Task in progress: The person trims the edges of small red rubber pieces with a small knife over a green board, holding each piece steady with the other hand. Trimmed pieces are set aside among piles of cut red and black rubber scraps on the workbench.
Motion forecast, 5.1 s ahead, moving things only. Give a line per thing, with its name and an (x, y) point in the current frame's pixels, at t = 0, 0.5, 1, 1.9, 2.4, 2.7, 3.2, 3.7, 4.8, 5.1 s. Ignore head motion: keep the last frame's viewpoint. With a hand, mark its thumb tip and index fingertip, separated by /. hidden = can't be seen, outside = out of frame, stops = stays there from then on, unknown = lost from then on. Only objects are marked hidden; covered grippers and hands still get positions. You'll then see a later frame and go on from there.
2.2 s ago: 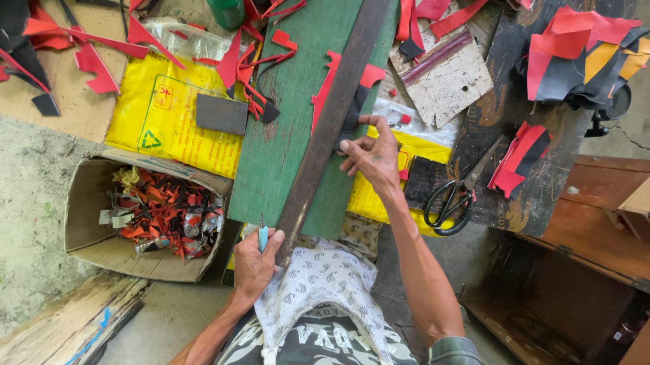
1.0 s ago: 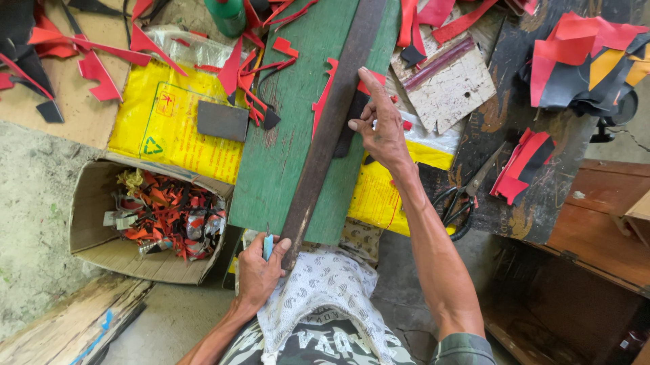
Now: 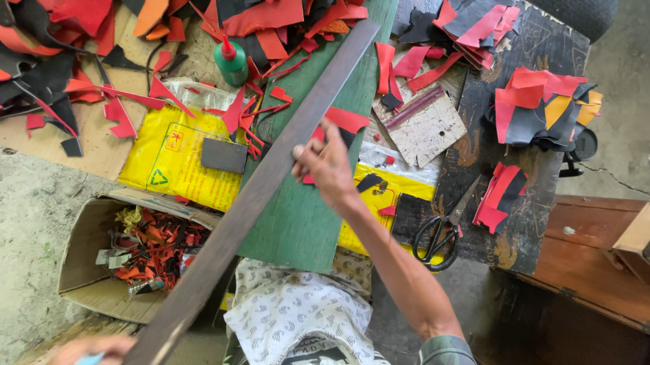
long dark metal ruler: (264, 180) (253, 182) (322, 152) (321, 151) (319, 149) stops
small light-blue knife: (89, 359) (95, 355) (267, 277) (267, 275) (268, 272) (268, 269) (265, 272) (263, 274) (262, 274) (221, 228)
left hand: (164, 345)/(178, 324) (183, 342)/(187, 331) (287, 273)/(285, 276) (287, 269)/(271, 288) (287, 265)/(267, 286) (287, 264)/(274, 284) (285, 266)/(265, 287) (283, 267)/(270, 287) (281, 269)/(268, 283) (229, 224)/(233, 216)
right hand: (298, 152)/(313, 119) (281, 154)/(293, 122) (346, 177)/(347, 149) (334, 188)/(335, 149) (333, 179)/(337, 148) (330, 175)/(329, 116) (331, 181)/(327, 117) (330, 182)/(327, 118) (330, 183)/(326, 119) (316, 175)/(326, 118)

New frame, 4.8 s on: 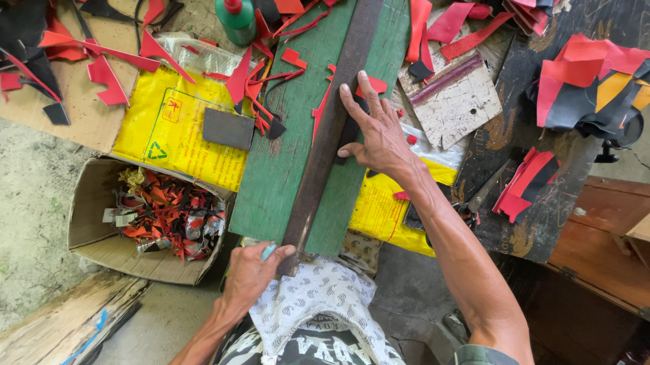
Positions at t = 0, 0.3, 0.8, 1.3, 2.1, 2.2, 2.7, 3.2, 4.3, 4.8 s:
small light-blue knife: (268, 250) (226, 207) (317, 101) (328, 85) (326, 92) (325, 96) (316, 127) (301, 178) (326, 90) (323, 104)
left hand: (288, 247)/(274, 259) (234, 204)/(239, 193) (316, 110)/(320, 100) (327, 89)/(330, 90) (325, 92)/(325, 93) (324, 100)/(324, 100) (315, 131)/(315, 128) (299, 185)/(301, 176) (325, 92)/(325, 88) (319, 108)/(321, 107)
right hand: (343, 160)/(343, 88) (328, 151)/(344, 86) stops

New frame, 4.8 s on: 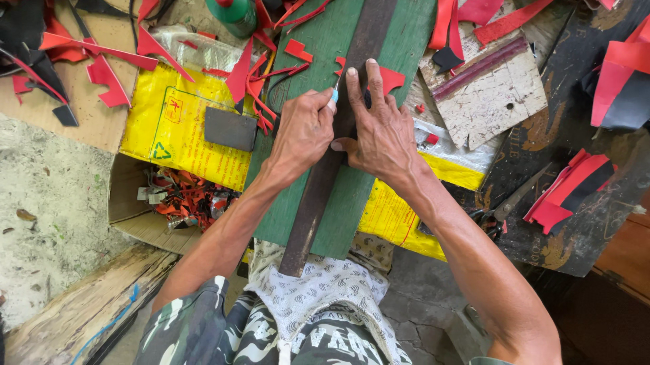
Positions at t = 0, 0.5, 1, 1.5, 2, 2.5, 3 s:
small light-blue knife: (334, 97) (313, 166) (308, 160) (338, 78) (339, 81) (337, 85) (328, 112)
left hand: (330, 102)/(332, 100) (310, 174)/(311, 158) (305, 166)/(310, 148) (338, 84)/(344, 80) (337, 85)/(338, 81) (336, 89)/(338, 80) (328, 109)/(331, 102)

